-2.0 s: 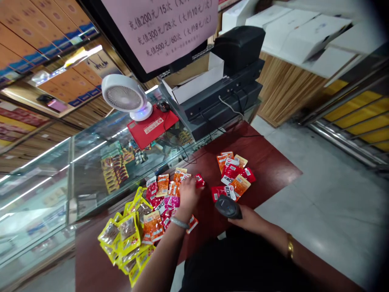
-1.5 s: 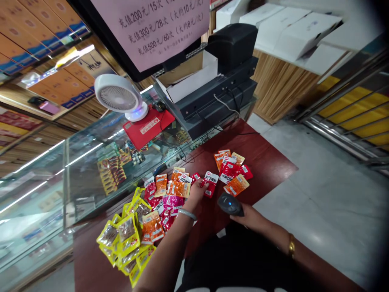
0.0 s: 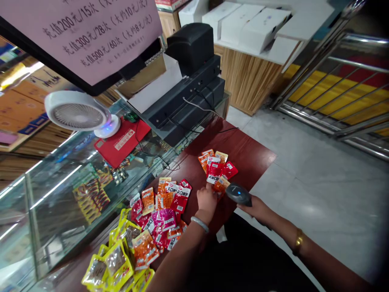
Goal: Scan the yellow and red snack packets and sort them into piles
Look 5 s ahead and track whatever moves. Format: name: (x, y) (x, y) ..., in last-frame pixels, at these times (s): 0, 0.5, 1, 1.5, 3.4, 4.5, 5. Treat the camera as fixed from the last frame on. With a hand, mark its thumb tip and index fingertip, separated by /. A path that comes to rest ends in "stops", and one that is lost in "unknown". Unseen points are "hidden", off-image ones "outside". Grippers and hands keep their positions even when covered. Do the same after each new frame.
black handheld barcode scanner: (238, 195) (221, 198) (229, 193) (221, 189) (213, 199) (214, 199) (217, 194)
orange snack packet: (221, 185) (199, 211) stops
red snack packet with white label: (213, 170) (213, 170) (214, 165) (205, 185) hidden hidden hidden
red snack packet with barcode: (230, 170) (230, 170) (230, 170) (230, 170) (230, 170) (193, 189) hidden
left hand: (216, 194)/(211, 188) (186, 209)/(186, 202) (218, 173)/(208, 168) (206, 191)/(198, 185) (199, 188)/(194, 182) (195, 191)/(188, 187) (206, 169)/(198, 163)
right hand: (237, 205)/(235, 201) (222, 210)/(219, 200) (228, 205)/(225, 193) (220, 201)/(217, 191) (214, 212)/(210, 201) (214, 211)/(210, 202) (217, 206)/(215, 198)

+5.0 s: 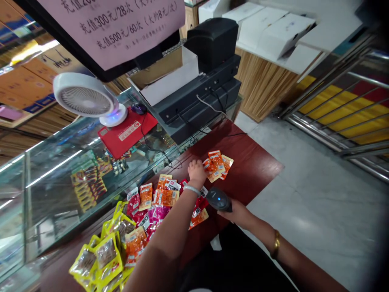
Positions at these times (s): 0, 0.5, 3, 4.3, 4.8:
black handheld barcode scanner: (219, 200) (216, 194) hidden (213, 229) (211, 202)
orange snack packet: (210, 170) (196, 181) hidden hidden hidden
orange snack packet: (226, 165) (226, 165) (201, 186) (184, 185) (171, 182)
left hand: (209, 172)/(201, 164) (192, 183)/(187, 177) (201, 197)/(194, 190) (178, 192)/(172, 186) (173, 183)/(174, 183)
right hand: (218, 212)/(216, 203) (214, 205)/(213, 198) unknown

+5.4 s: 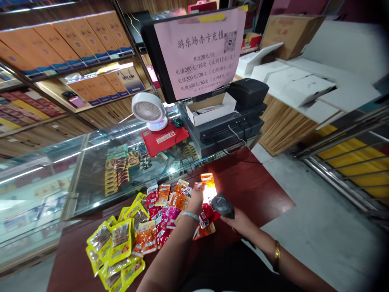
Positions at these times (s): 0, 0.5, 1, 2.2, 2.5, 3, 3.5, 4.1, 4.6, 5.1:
black handheld barcode scanner: (222, 206) (227, 211) (231, 208) (231, 209) (235, 210) (232, 213) (229, 215) (225, 215) (220, 213) (227, 214)
orange snack packet: (201, 192) (201, 192) (207, 185) (229, 175) stops
orange snack packet: (208, 187) (217, 178) stops
red snack packet with white label: hidden hidden hidden (214, 194) (218, 190) (224, 185) stops
red snack packet with white label: hidden hidden hidden hidden hidden hidden hidden (196, 206) (196, 197) (221, 191)
left hand: (209, 184)/(208, 184) (203, 196)/(194, 190) (202, 186)/(202, 187) (215, 194)/(213, 190) (218, 188)/(219, 187) (201, 204)/(195, 193) (193, 196)/(192, 197) (192, 206)/(192, 200) (192, 197)/(190, 197) (214, 201)/(212, 198)
right hand: (220, 217)/(219, 209) (226, 221)/(225, 212) (228, 217)/(228, 209) (229, 219)/(228, 210) (231, 219)/(231, 213) (229, 222)/(230, 214) (226, 227)/(225, 216) (223, 228)/(222, 217) (218, 226)/(216, 216) (225, 226)/(224, 215)

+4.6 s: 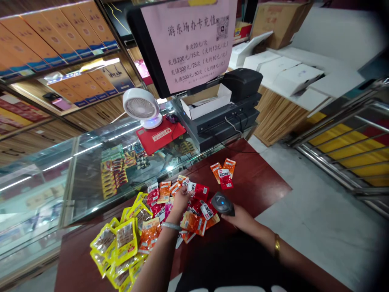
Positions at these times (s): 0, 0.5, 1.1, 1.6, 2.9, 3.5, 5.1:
black handheld barcode scanner: (222, 204) (230, 204) (233, 207) (232, 207) (227, 217) (220, 206) (231, 213)
red snack packet with white label: (198, 191) (221, 182) stops
red snack packet with barcode: (208, 210) (208, 210) (208, 210) (216, 197) (238, 193) stops
red snack packet: hidden hidden hidden hidden (200, 204) (206, 198) (228, 192)
left hand: (194, 191)/(192, 191) (216, 193)/(214, 190) (210, 207)/(208, 202) (214, 208)/(208, 199) (200, 211)/(196, 205) (203, 201)/(202, 203) unknown
right hand: (222, 216)/(219, 206) (228, 215)/(227, 205) (232, 218)/(231, 208) (230, 218)/(228, 208) (226, 230)/(225, 218) (217, 217)/(217, 208) (228, 224)/(227, 214)

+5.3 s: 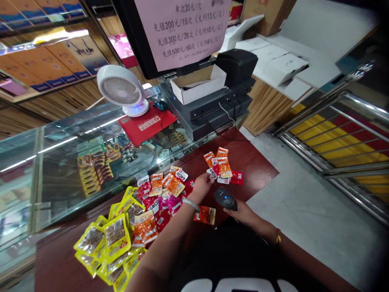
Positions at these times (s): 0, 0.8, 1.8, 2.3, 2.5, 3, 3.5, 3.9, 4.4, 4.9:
black handheld barcode scanner: (225, 199) (222, 198) (221, 196) (220, 195) (221, 194) (222, 195) (220, 197) (211, 194) (217, 193) (218, 195)
orange snack packet: (205, 215) (204, 194) (232, 187) stops
red snack packet with white label: (190, 187) (190, 187) (193, 183) (204, 190) (204, 188) (218, 171) (218, 171) (218, 171) hidden hidden
orange snack packet: (175, 187) (175, 187) (175, 187) (175, 187) (175, 187) (175, 187) (169, 184) (191, 190) (216, 173) (228, 170)
left hand: (214, 182)/(213, 177) (203, 198)/(198, 193) (194, 184)/(190, 179) (206, 196)/(207, 186) (205, 195)/(204, 185) (193, 177)/(192, 168) (164, 184)/(160, 180) (183, 188)/(185, 185) (204, 175)/(205, 172) (177, 183)/(172, 177)
right hand: (223, 209)/(222, 199) (221, 209)/(219, 199) (219, 208)/(218, 198) (218, 205)/(216, 197) (220, 206)/(217, 197) (220, 205)/(219, 198) (218, 209)/(217, 199) (211, 207)/(208, 197) (216, 204)/(214, 193) (217, 206)/(216, 196)

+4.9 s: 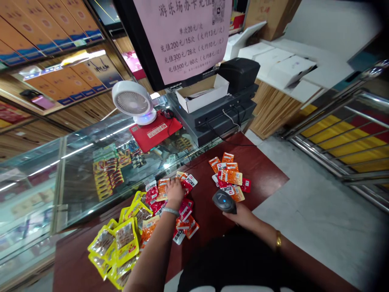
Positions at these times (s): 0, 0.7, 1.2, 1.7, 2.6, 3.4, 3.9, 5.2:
black handheld barcode scanner: (224, 202) (223, 200) (226, 201) (225, 200) (226, 200) (227, 195) (217, 202) (200, 218)
red snack packet with white label: (188, 184) (210, 181) (247, 166) stops
orange snack packet: (183, 181) (183, 181) (188, 179) (200, 180) (246, 178) stops
orange snack packet: hidden (183, 179) (183, 179) (183, 179) (186, 182) (213, 185) (236, 189) (236, 189)
magenta snack packet: (176, 205) (176, 205) (176, 205) (176, 205) (176, 205) (176, 205) (176, 205) (174, 213)
left hand: (184, 188)/(178, 183) (201, 183)/(204, 181) (193, 180)/(186, 175) (195, 180)/(194, 181) (189, 184)/(179, 180) (212, 188)/(209, 185) (179, 203)/(168, 199) (181, 216)/(177, 212)
right hand: (223, 213)/(222, 203) (222, 212)/(220, 201) (225, 212)/(223, 201) (224, 212)/(222, 202) (225, 212)/(224, 202) (226, 206)/(224, 199) (217, 215)/(215, 205) (200, 234)/(196, 218)

